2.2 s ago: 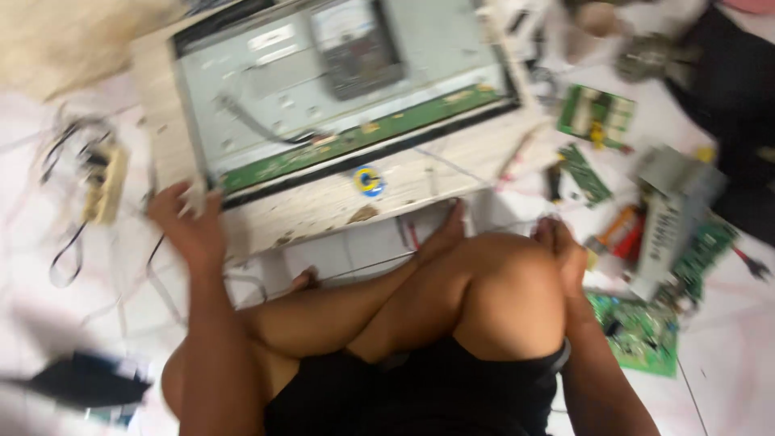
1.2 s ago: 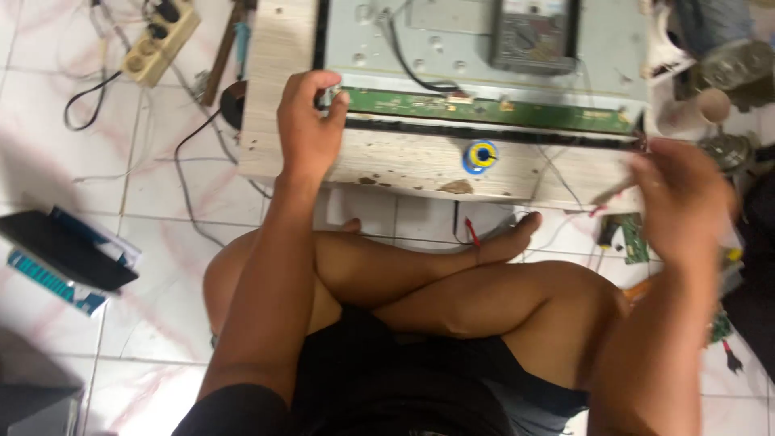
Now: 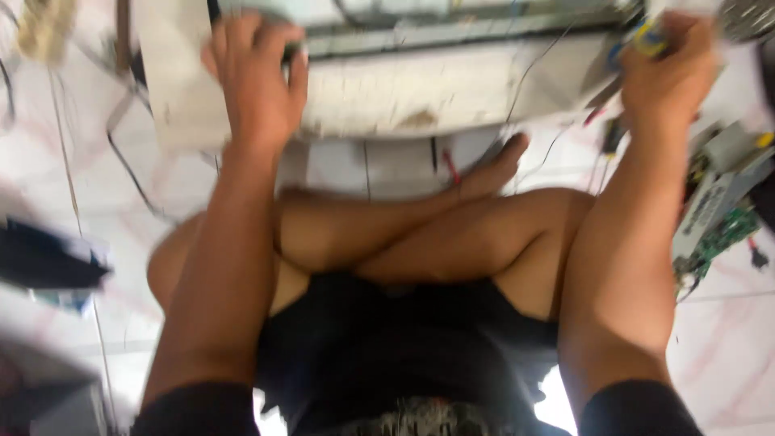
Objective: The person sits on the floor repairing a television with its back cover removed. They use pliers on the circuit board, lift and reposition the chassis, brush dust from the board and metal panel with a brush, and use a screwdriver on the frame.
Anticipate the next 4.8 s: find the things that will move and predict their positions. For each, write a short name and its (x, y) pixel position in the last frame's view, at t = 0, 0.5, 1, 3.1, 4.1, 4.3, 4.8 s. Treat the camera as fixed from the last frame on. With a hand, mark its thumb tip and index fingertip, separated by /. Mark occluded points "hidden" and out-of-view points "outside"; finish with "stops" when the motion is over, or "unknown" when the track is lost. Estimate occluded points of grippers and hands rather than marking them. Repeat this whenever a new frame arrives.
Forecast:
long green circuit board: (448, 22) (447, 18) (435, 45) (454, 33) (432, 45) (436, 49) (439, 51)
blue and yellow solder spool: (642, 42) (622, 48) (626, 73) stops
grey analog multimeter: outside outside outside hidden (742, 246) (683, 200) (644, 202)
left hand: (298, 59)/(294, 35) (309, 66)/(306, 45) (324, 77)/(315, 56) (347, 108)/(321, 55) (281, 81)/(260, 53) (276, 83)/(259, 56) (277, 67)/(252, 41)
right hand: (639, 50)/(670, 19) (609, 69)/(642, 24) (544, 28)/outside outside (695, 287)/(725, 293) (658, 248)/(687, 247) (627, 246)/(649, 238)

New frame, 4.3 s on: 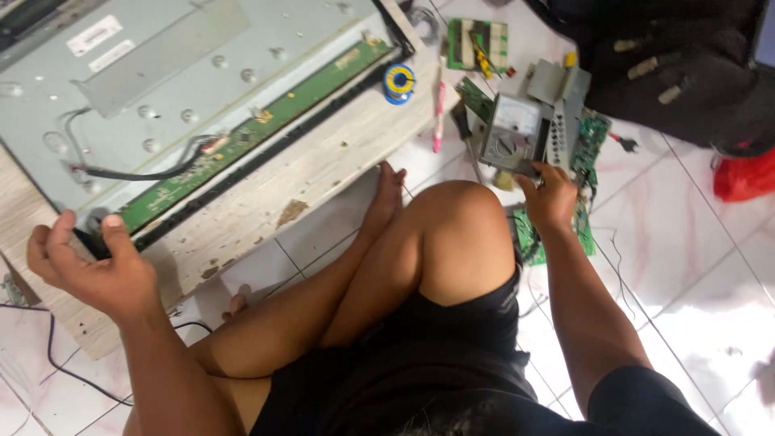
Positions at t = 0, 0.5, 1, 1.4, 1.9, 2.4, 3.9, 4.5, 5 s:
long green circuit board: (252, 131) (251, 131) (249, 111) (229, 124) (238, 139) (239, 143) (263, 144) (238, 134) (215, 143)
grey analog multimeter: (515, 133) (494, 148) (499, 156) stops
pink toothbrush: (440, 107) (440, 107) (440, 107) (442, 106) (463, 145) (451, 156) (460, 140) stops
short black cable: (145, 177) (145, 177) (145, 177) (145, 177) (145, 177) (161, 202) (184, 219) hidden hidden
left hand: (115, 238)/(81, 226) (107, 225)/(66, 218) (100, 204)/(59, 197) (124, 221)/(74, 204) (132, 220)/(112, 213) (138, 220)/(125, 217) (152, 251)/(144, 243) (116, 227)/(101, 223) (77, 243)/(37, 236)
right hand: (520, 178)/(538, 166) (504, 188)/(515, 173) (464, 114)/(477, 110) (435, 107)/(453, 91) (460, 141)/(467, 132) (457, 150)/(466, 143) (479, 182)/(476, 164) (541, 171)/(544, 169) (457, 141)/(466, 151)

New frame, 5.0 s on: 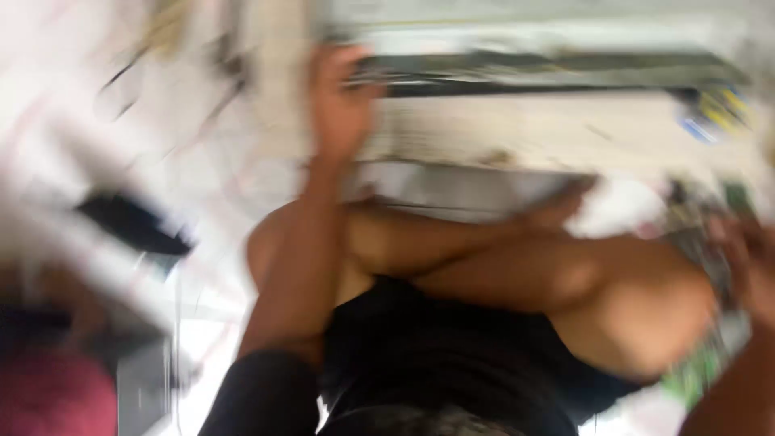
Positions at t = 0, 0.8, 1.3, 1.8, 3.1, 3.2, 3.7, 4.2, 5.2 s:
long green circuit board: (545, 70) (567, 82) (563, 54) (554, 34) (574, 103) (570, 106) (586, 77) (552, 98) (552, 98)
blue and yellow solder spool: (714, 115) (714, 115) (714, 115) (714, 115) (714, 115) (714, 115) outside outside outside
left hand: (376, 78)/(368, 55) (420, 59)/(398, 26) (390, 88)/(381, 62) (366, 91)/(359, 66) (375, 57)/(359, 39) (378, 63)/(362, 44) (377, 65)/(357, 41) (378, 66)/(357, 40) (341, 21)/(319, 32)
right hand: (735, 227)/(728, 242) (661, 212)/(700, 204) (714, 298)/(763, 300) (754, 319)/(763, 321) outside outside (749, 147)/outside (734, 3)/outside outside

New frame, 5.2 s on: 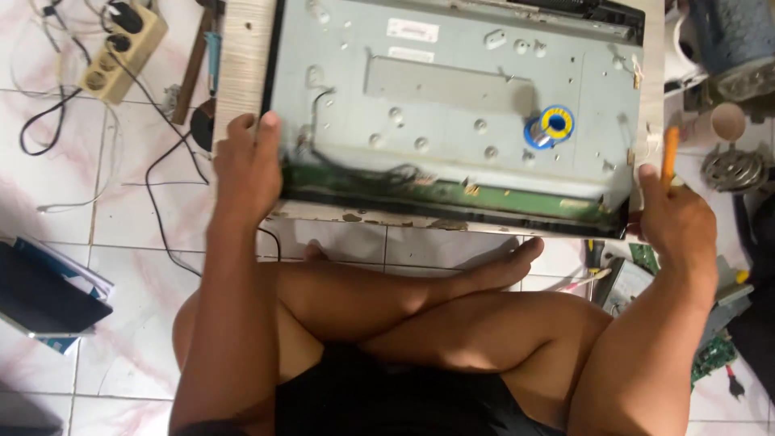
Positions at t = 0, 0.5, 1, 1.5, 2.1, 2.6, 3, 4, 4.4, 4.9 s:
flat TV with exposed metal back: (454, 107) (437, 121) stops
long green circuit board: (458, 196) (451, 187) (442, 195) (435, 195) (427, 192) (424, 190) (429, 190) (429, 188) (434, 195) (439, 202)
orange-handled paintbrush: (668, 163) (620, 133) (538, 175) (476, 186) (531, 161) (559, 152) (516, 163) (544, 166) (530, 176) (467, 178)
left hand: (270, 117)/(247, 118) (428, 205)/(434, 172) (426, 221)/(429, 201) (428, 219)/(427, 201) (413, 216)/(421, 200) (411, 209)/(421, 200) (416, 206)/(424, 197) (417, 209)/(423, 193) (413, 218)/(403, 194) (369, 210)/(340, 175)
right hand: (658, 162)/(651, 204) (610, 130)/(606, 117) (524, 176)/(527, 166) (475, 190)/(473, 180) (510, 173)/(512, 165) (529, 165)/(532, 156) (492, 176)/(493, 167) (534, 177)/(532, 168) (514, 187)/(516, 179) (450, 187)/(451, 179)

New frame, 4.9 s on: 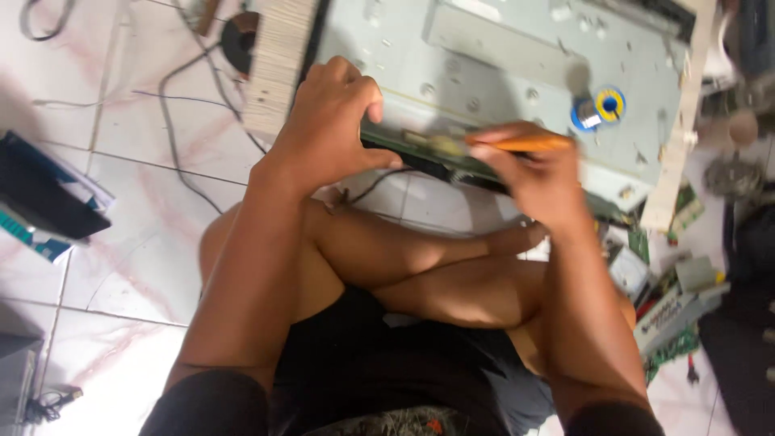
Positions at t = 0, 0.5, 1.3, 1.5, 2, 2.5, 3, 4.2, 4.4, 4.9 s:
long green circuit board: (466, 163) (461, 176) (477, 175) (464, 175) (475, 178) (502, 202) (496, 205) (497, 175) (490, 177) (487, 183)
orange-handled paintbrush: (499, 144) (428, 128) (340, 79) (383, 79) (440, 52) (424, 95) (424, 107) (455, 112) (505, 132) (562, 190)
left hand: (391, 160)/(370, 115) (326, 139)/(307, 123) (319, 139)/(316, 129) (318, 138)/(317, 128) (328, 133)/(322, 124) (339, 132)/(320, 125) (343, 122)/(311, 120) (352, 117)/(310, 115) (348, 118)/(307, 113) (374, 107)/(348, 95)
right hand: (479, 150)/(482, 143) (411, 140)/(412, 130) (325, 94)/(325, 86) (358, 86)/(361, 81) (403, 60)/(410, 53) (410, 103)/(410, 95) (408, 107)/(413, 103) (443, 117)/(443, 112) (494, 133)/(496, 130) (563, 191)/(561, 186)

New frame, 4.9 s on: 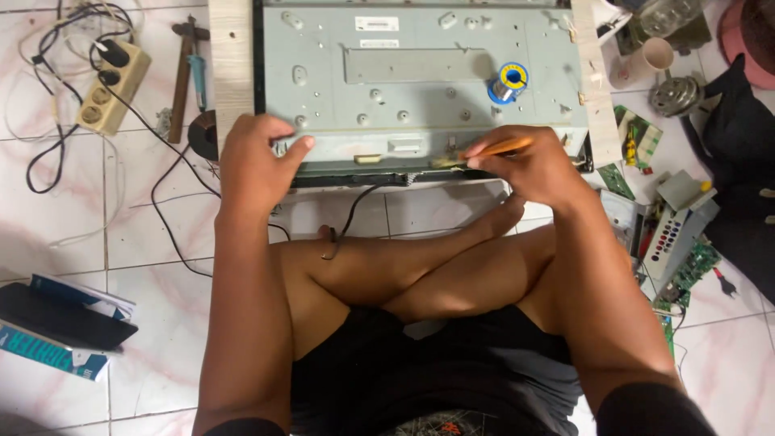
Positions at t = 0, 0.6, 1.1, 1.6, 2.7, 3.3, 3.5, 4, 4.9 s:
orange-handled paintbrush: (484, 151) (534, 116) (492, 140) (541, 127) (562, 143) (626, 118) (624, 104) (585, 102) (621, 128)
left hand: (310, 141)/(287, 140) (396, 173)/(382, 159) (401, 183)/(392, 166) (403, 184)/(393, 166) (406, 185)/(394, 176) (405, 184)/(392, 175) (406, 183)/(393, 174) (401, 193)/(391, 187) (410, 194)/(399, 183)
right hand: (485, 152)/(483, 148) (511, 126)/(514, 119) (497, 148)/(491, 138) (538, 137)/(540, 128) (556, 148)/(562, 142) (604, 116)/(615, 110) (596, 102)/(605, 101) (564, 96)/(565, 102) (613, 118)/(611, 114)

